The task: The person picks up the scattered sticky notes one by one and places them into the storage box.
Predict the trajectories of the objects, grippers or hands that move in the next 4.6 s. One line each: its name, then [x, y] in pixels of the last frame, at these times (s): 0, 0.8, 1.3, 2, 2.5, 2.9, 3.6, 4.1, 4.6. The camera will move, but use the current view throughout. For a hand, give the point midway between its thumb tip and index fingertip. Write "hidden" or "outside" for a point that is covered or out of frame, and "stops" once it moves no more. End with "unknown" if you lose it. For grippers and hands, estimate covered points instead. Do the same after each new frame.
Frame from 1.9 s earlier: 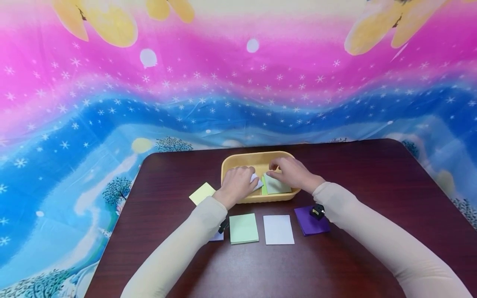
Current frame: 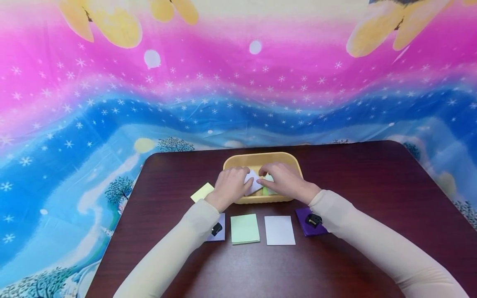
left hand: [253, 176] [249, 176] [245, 176] [239, 175] [234, 175] [229, 176] [217, 177] [211, 184] [207, 191]
right hand: [261, 180] [256, 182] [254, 185] [248, 188] [245, 191] [241, 195] [235, 202] [233, 210] [229, 219]

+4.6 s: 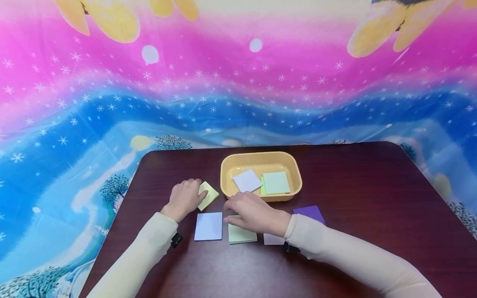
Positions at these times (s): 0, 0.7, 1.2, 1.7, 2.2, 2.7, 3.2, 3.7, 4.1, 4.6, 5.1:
yellow sticky note pad: [205, 195] [205, 196] [205, 196] [204, 195] [204, 196] [203, 196] [199, 193] [199, 188] [200, 187] [200, 187] [201, 182]
left hand: [205, 190] [203, 197] [203, 197] [200, 191] [199, 190] [198, 189] [197, 187] [196, 184] [195, 182] stops
right hand: [227, 219] [225, 223] [224, 223] [222, 220] [221, 216] [220, 214] [219, 211] [219, 207] [219, 204] [220, 201] [219, 198]

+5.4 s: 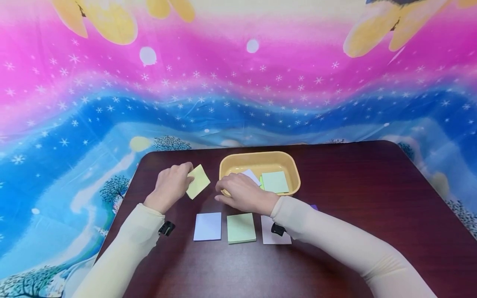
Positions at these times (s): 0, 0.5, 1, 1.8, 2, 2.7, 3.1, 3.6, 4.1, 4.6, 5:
yellow sticky note pad: [197, 181] [198, 178] [202, 173] [209, 171] [213, 171] [223, 172] [229, 172] [232, 173] [236, 175] [240, 179] [241, 181]
left hand: [193, 178] [194, 174] [197, 170] [206, 166] [210, 166] [220, 166] [225, 166] [231, 167] [235, 170] [240, 174] [242, 176]
right hand: [219, 197] [220, 195] [222, 191] [228, 187] [230, 185] [236, 183] [239, 183] [242, 183] [245, 183] [248, 185] [249, 185]

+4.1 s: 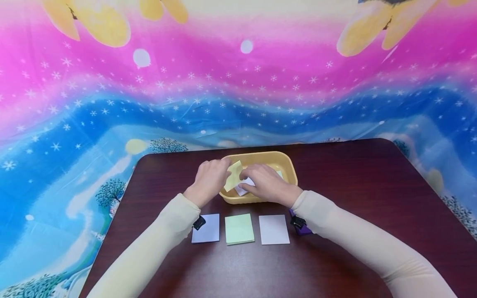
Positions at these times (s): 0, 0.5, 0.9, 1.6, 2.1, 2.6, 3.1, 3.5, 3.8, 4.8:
yellow sticky note pad: [232, 176] [236, 180] [237, 182] [238, 184] [238, 183] [240, 184] [229, 181] stops
left hand: [232, 171] [237, 175] [239, 177] [240, 179] [239, 178] [241, 176] [241, 176] [243, 176] [245, 176] [247, 178]
right hand: [242, 184] [245, 186] [246, 186] [244, 187] [243, 186] [242, 185] [244, 183] [247, 183] [247, 182] [252, 181]

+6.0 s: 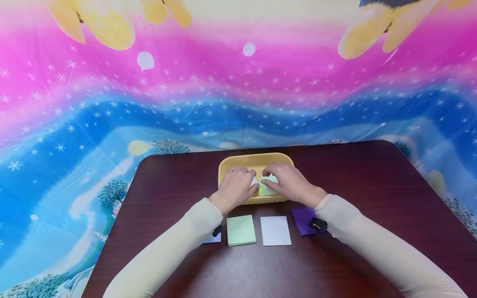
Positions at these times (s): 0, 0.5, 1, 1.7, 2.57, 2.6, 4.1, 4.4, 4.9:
left hand: [258, 181] [261, 183] [265, 186] [268, 188] [275, 191] [275, 191] [282, 198] [283, 199] [286, 200]
right hand: [265, 180] [271, 179] [276, 180] [284, 181] [295, 184] [296, 184] [307, 198] [305, 207] [303, 212]

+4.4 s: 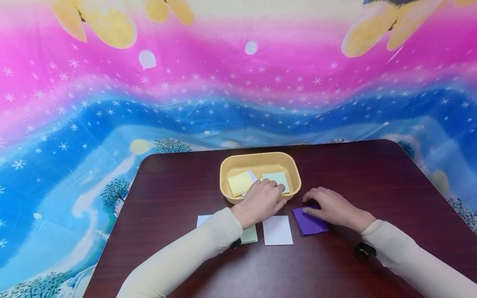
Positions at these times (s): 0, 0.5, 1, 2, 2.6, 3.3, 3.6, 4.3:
dark purple sticky note pad: [310, 220] [310, 220] [311, 220] [312, 217] [313, 213] [313, 208] [314, 206] [314, 202]
right hand: [307, 207] [305, 212] [305, 214] [310, 208] [311, 205] [313, 201] [313, 198] [313, 194]

